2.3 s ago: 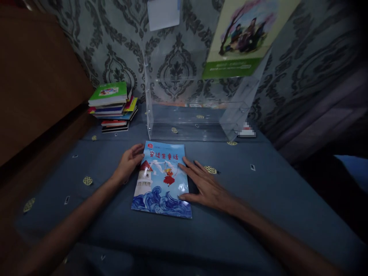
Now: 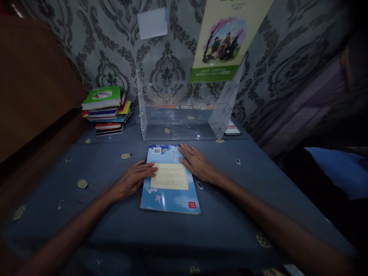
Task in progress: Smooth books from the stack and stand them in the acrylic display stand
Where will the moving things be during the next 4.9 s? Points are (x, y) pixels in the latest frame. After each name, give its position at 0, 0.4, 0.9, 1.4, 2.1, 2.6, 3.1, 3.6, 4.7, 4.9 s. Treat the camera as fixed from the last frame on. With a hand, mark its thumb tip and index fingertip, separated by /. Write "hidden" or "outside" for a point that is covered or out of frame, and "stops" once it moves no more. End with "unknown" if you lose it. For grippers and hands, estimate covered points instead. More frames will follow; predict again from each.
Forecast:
blue fairy tale book: (169, 177) (169, 176) (169, 176) (169, 176) (166, 182) (166, 183) (178, 222) (188, 183) (165, 175) (167, 176)
left hand: (145, 177)/(157, 175) (148, 178)/(159, 169) (184, 183)/(191, 171) (182, 216)/(197, 211) (135, 220)/(146, 207) (140, 219)/(148, 198) (142, 256)/(159, 241) (151, 181)/(161, 171) (158, 158)/(156, 151) (171, 171)/(166, 165)
right hand: (179, 160)/(176, 148) (182, 161)/(178, 149) (186, 158)/(178, 149) (181, 164)/(178, 150) (185, 210)/(173, 190) (183, 225)/(170, 203) (215, 266)/(201, 258) (207, 189)/(197, 176) (179, 172)/(180, 179) (184, 171)/(189, 179)

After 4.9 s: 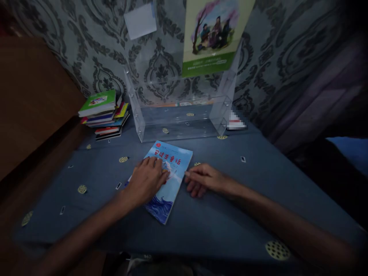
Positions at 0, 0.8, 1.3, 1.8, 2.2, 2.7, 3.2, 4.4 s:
blue fairy tale book: (163, 179) (161, 169) (161, 172) (161, 173) (163, 176) (171, 180) (172, 181) (167, 179)
left hand: (167, 173)/(162, 166) (175, 185)/(172, 183) (172, 178)/(172, 181) (171, 181)/(174, 184) (169, 178)/(167, 175) (152, 164)/(150, 163) (157, 160)/(156, 151) (147, 160)/(148, 148)
right hand: (179, 173)/(185, 181) (204, 147)/(199, 145) (203, 148)/(199, 145) (203, 149)/(197, 144) (195, 159)/(186, 154) (187, 157)/(180, 151) (172, 159)/(171, 149) (179, 209)/(178, 174)

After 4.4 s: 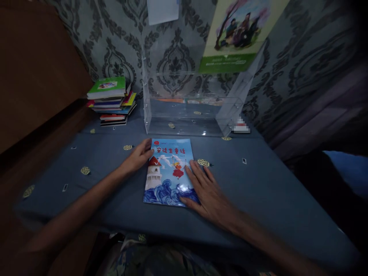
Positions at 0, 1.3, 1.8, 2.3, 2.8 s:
blue fairy tale book: (170, 170) (191, 158) (230, 89) outside outside
left hand: (153, 150)/(154, 139) (176, 141)/(183, 133) (213, 80)/(214, 74) outside outside
right hand: (180, 198)/(183, 166) (214, 159)/(205, 157) (268, 90)/(251, 86) outside outside

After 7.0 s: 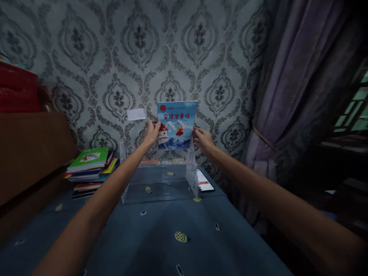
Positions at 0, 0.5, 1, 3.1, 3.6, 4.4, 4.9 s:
bright green book: (89, 159) (89, 159) (89, 159) hidden (77, 232) (93, 261) (140, 271)
left hand: (159, 121)/(158, 122) (160, 166)/(168, 163) unknown
right hand: (192, 130)/(190, 128) (195, 146)/(194, 146) (148, 195)/(148, 197) (140, 215)/(138, 216) (140, 214)/(138, 218) (144, 214)/(140, 214) (153, 215)/(148, 211)

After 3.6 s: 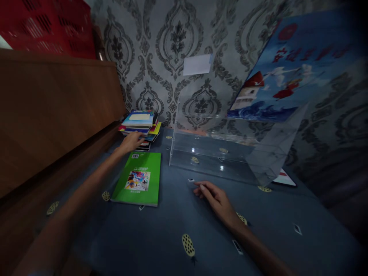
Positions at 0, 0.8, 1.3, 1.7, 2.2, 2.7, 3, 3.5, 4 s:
bright green book: (139, 178) (152, 203) (197, 231) (198, 231) (198, 231) (198, 231) (198, 231) (198, 232) (184, 226)
left hand: (143, 139)/(144, 137) (150, 174)/(153, 167) (180, 183)/(186, 177) (177, 184)/(185, 181) (178, 186)/(185, 184) (193, 192)/(201, 189) (204, 195)/(216, 192) (219, 212)/(225, 207) (221, 219)/(218, 209)
right hand: (199, 184)/(192, 185) (202, 185)/(194, 183) (209, 188)/(201, 182) (188, 206)/(179, 191) (208, 202)/(202, 186) (226, 195)/(213, 182) (231, 192)/(216, 180) stops

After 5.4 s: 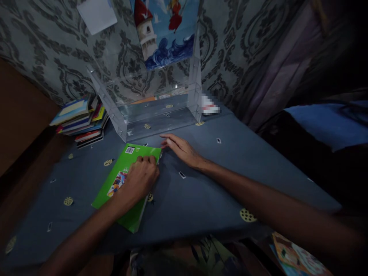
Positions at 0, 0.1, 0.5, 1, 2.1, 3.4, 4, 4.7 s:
bright green book: (128, 183) (128, 184) (128, 184) (128, 184) (150, 177) (166, 171) stops
left hand: (155, 165)/(152, 166) (156, 166)/(152, 166) (153, 164)/(150, 166) (153, 162)/(150, 165) (136, 165)/(137, 159) (150, 155)/(148, 145) (154, 152)/(156, 141) (161, 144)/(164, 137)
right hand: (166, 140)/(157, 137) (166, 140)/(157, 137) (166, 140)/(157, 136) (166, 142)/(157, 136) (164, 149)/(159, 146) (162, 152)/(159, 141) (159, 153)/(159, 141) (163, 150)/(162, 136)

